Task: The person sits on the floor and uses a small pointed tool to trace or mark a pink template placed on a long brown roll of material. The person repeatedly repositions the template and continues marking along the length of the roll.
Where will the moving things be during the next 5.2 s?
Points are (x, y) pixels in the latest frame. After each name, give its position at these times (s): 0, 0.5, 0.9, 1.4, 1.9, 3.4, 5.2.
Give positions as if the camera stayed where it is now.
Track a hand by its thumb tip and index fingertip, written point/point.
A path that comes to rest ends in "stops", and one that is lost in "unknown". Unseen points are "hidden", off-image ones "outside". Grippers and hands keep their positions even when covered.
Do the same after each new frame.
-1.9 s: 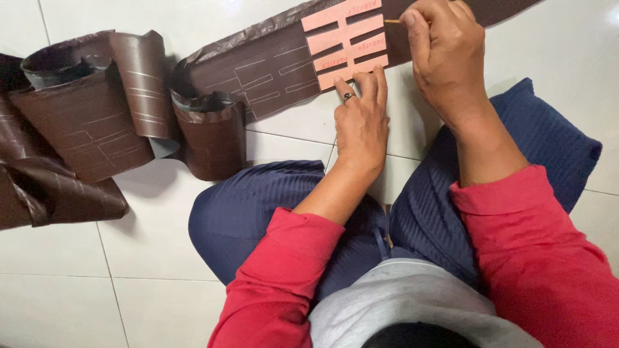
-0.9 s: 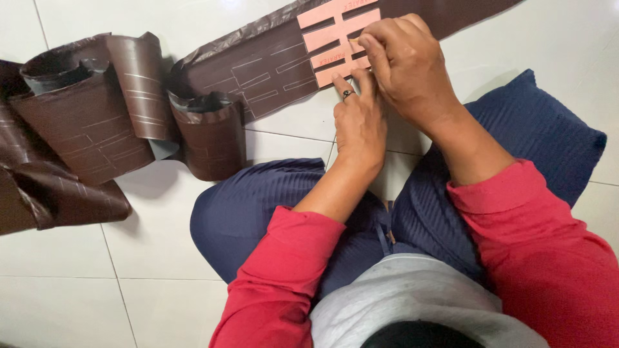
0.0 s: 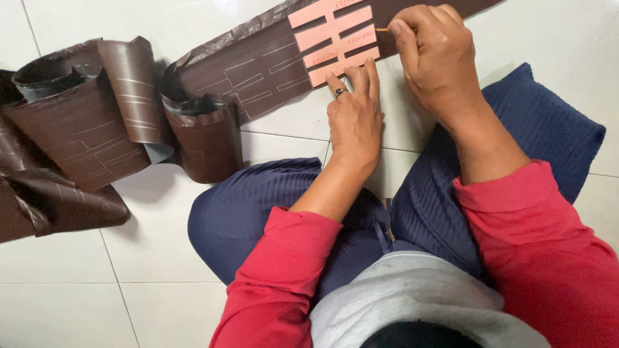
pink slotted template: (335, 38) (334, 37) (334, 37) (335, 36) (335, 34) (348, 33) (228, 83)
small thin pointed tool: (381, 30) (383, 41) (349, 54) (380, 49) (388, 48) (346, 75) hidden
long brown roll of material: (247, 77) (247, 77) (247, 77) (247, 77) (247, 77) (247, 77) (325, 37)
left hand: (377, 114)/(365, 58) (377, 116)/(365, 58) (364, 104)/(359, 61) (370, 98)/(365, 55) (355, 79)/(358, 71) (351, 65)/(356, 58) (225, 97)/(150, 32)
right hand: (403, 30)/(403, 33) (401, 36)/(402, 42) (364, 57)/(365, 58) (398, 45)/(397, 51) (406, 43)/(407, 51) (360, 76)/(362, 76) outside

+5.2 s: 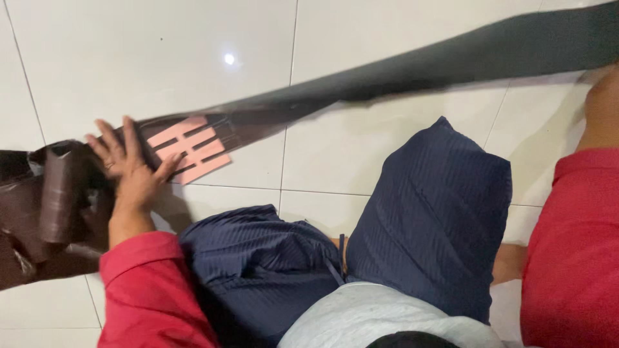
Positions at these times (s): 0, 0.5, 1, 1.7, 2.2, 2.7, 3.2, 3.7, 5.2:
pink slotted template: (190, 150) (184, 179) (193, 158) (273, 135) (270, 116) (264, 115) stops
long brown roll of material: (247, 118) (241, 153) (199, 142) (144, 163) stops
left hand: (185, 162)/(126, 117) (177, 188)/(124, 146) (197, 170)/(161, 137) (245, 133)/(230, 107) (250, 142)/(179, 88) (247, 149)/(182, 92) (248, 148)/(183, 94) (252, 146)/(181, 94) (253, 148)/(179, 96)

